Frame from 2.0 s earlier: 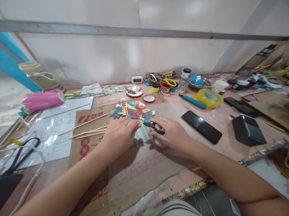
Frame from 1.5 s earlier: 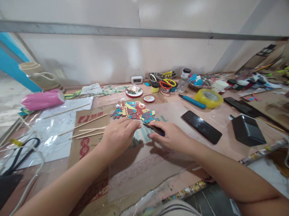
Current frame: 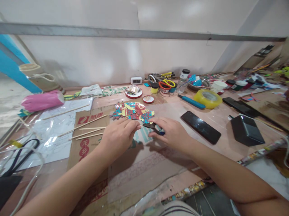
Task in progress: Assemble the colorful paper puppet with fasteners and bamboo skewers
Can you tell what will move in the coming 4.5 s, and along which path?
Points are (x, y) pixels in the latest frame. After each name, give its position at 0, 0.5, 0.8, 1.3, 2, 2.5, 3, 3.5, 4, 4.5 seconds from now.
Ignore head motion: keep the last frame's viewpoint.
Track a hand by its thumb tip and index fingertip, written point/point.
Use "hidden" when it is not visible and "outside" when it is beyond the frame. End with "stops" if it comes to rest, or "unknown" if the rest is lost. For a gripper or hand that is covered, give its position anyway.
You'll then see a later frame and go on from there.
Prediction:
dark-handled pliers: (154, 127) (159, 142) (155, 127) (154, 128) (154, 128) (154, 128) (153, 128) (158, 138) (153, 128) (154, 128)
right hand: (148, 135)/(149, 122) (150, 135)/(146, 146) (148, 133)/(146, 129) (147, 136)/(148, 123) (147, 137)/(149, 123) (147, 137)/(149, 122) (147, 136)/(148, 123) (147, 134)/(145, 142) (146, 136)/(146, 125) (147, 136)/(148, 124)

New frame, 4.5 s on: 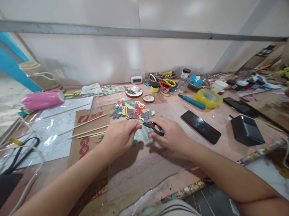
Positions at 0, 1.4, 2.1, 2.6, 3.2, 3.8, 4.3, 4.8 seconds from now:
dark-handled pliers: (154, 127) hidden (178, 97) (177, 100) (176, 99) (184, 99) (207, 87) (207, 97)
right hand: (147, 135)/(148, 123) (162, 78)/(168, 75) (174, 100)/(176, 96) (175, 99)/(178, 95) (175, 101)/(176, 97) (182, 101)/(183, 97) (202, 95)/(206, 90) unknown

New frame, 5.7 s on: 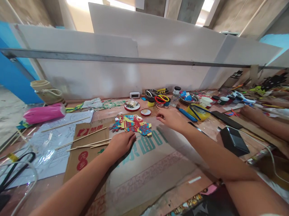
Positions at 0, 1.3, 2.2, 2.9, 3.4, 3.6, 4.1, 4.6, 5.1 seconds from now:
small red-rimmed lid of fasteners: (145, 112) (159, 131) (160, 141) (159, 140) (159, 140) (157, 147) (157, 152) stops
bamboo skewer: (108, 143) (112, 142) (112, 141) (112, 142) (115, 141) (117, 141) (124, 140) (136, 139) (138, 142)
left hand: (135, 137)/(133, 140) (136, 136)/(133, 140) (137, 134)/(133, 136) (137, 133)/(133, 136) (137, 136)/(132, 137) (140, 141)/(138, 139) (149, 144)/(148, 144) (155, 148)/(157, 151) (156, 145)/(155, 145)
right hand: (158, 118)/(157, 117) (160, 134)/(158, 128) (163, 135)/(159, 133) (164, 136)/(160, 132) (162, 139)/(160, 140) (160, 146)/(158, 147) (160, 144)/(159, 145) (160, 144)/(158, 145) (160, 146)/(159, 147)

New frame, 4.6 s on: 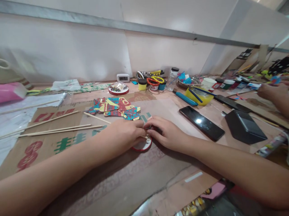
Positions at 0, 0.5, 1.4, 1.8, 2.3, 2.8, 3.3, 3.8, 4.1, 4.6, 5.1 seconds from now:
bamboo skewer: (113, 124) (115, 128) (113, 127) (114, 129) (113, 130) (113, 130) (114, 131) (114, 130) (111, 129) (114, 130) (114, 130)
left hand: (140, 135)/(143, 139) (142, 131)/(141, 133) (140, 127)/(141, 132) (142, 133)/(140, 133) (145, 137)/(140, 135) (142, 134)/(139, 133) (145, 138)/(140, 134) (140, 133)/(140, 132) (142, 135)/(139, 134) (138, 133)/(138, 136) (138, 134)/(139, 136)
right hand: (148, 131)/(144, 131) (147, 132)/(145, 134) (146, 132)/(144, 135) (146, 132)/(144, 135) (145, 132)/(142, 136) (145, 132)/(145, 137) (145, 133)/(146, 134) (145, 132)/(145, 137) (146, 131)/(147, 135) (148, 129)/(149, 134) (147, 129)/(149, 135)

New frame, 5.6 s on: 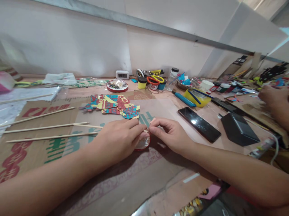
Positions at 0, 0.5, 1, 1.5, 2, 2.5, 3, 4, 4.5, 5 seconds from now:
small red-rimmed lid of fasteners: (142, 141) (142, 141) (142, 141) (137, 139) (147, 118) (144, 103) stops
bamboo skewer: (111, 128) (114, 132) (118, 123) (89, 110) (48, 85) (62, 127) (99, 71) (160, 116) stops
left hand: (144, 133)/(143, 132) (144, 131)/(146, 130) (144, 130)/(144, 131) (123, 100)/(121, 102) (85, 62)/(91, 66) (97, 53)/(106, 72) (108, 62)/(114, 75) (124, 128)/(130, 117) (124, 124)/(127, 108) (113, 110)/(119, 107)
right hand: (149, 127)/(151, 135) (149, 127)/(150, 133) (147, 127)/(146, 131) (140, 158)/(142, 152) (151, 126)/(150, 126) (136, 78)/(133, 86) (96, 67)/(113, 71) (138, 118)/(137, 119) (139, 114)/(138, 116) (139, 114)/(139, 116)

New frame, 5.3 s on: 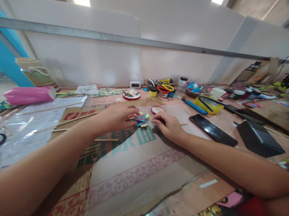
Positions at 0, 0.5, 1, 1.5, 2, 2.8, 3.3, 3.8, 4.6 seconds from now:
bamboo skewer: (171, 124) (168, 124) (168, 125) (166, 123) (166, 123) (165, 127) (169, 124) (166, 129) (170, 131)
colorful paper puppet piece: (139, 118) (137, 115) (136, 116) (135, 114) (137, 117) (115, 91) (140, 133) (137, 131) (135, 127)
left hand: (135, 122)/(138, 118) (145, 125)/(143, 124) (146, 124)/(145, 123) (144, 120)/(144, 121) (137, 120)/(143, 113) (120, 95)/(119, 105) (132, 133)/(134, 133) unknown
right hand: (154, 120)/(152, 121) (151, 123)/(152, 126) (150, 121)/(152, 124) (149, 120)/(150, 123) (151, 122)/(151, 124) (146, 130)/(145, 133) (154, 120)/(153, 123) (150, 134)/(148, 135) (150, 129)/(148, 129)

